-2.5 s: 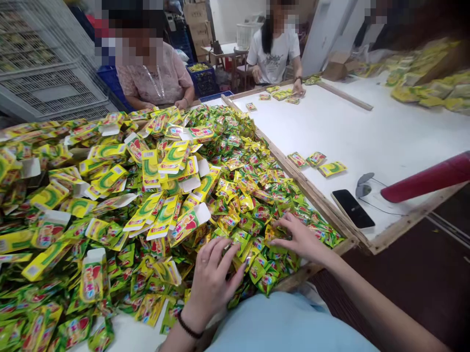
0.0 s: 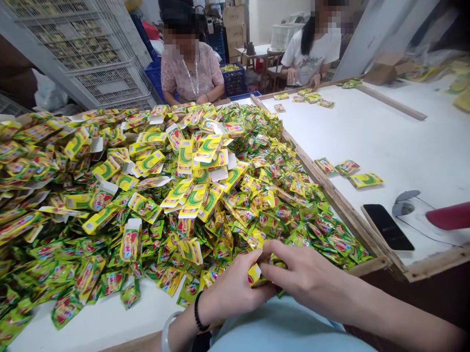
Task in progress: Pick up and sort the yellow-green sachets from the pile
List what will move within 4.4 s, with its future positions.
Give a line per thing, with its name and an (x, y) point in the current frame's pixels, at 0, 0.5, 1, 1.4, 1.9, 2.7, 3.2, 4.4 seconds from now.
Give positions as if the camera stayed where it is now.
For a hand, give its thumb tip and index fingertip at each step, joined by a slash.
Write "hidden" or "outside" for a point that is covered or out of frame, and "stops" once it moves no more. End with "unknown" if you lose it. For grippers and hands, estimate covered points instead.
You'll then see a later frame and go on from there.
small yellow carton: (257, 275) (270, 272) (335, 156) stops
yellow-green sachets: hidden hidden (265, 218) (259, 224) (273, 219) (265, 247) (295, 217) hidden
small yellow carton: (193, 200) (193, 200) (193, 200) (193, 200) (193, 200) (243, 233) (242, 235) (318, 192)
left hand: (278, 289)/(279, 266) (289, 295)/(276, 237) (246, 228)/(248, 210) (246, 229)/(249, 220) (241, 218)/(241, 206) (231, 234)/(223, 192) (262, 239)/(262, 233) (264, 247)/(255, 218)
right hand: (275, 274)/(264, 275) (286, 283)/(279, 283) (276, 225)/(279, 221) (275, 220)/(272, 222) (275, 227)/(268, 219) (267, 253)/(254, 240) (289, 227)/(285, 216) (320, 213)/(315, 206)

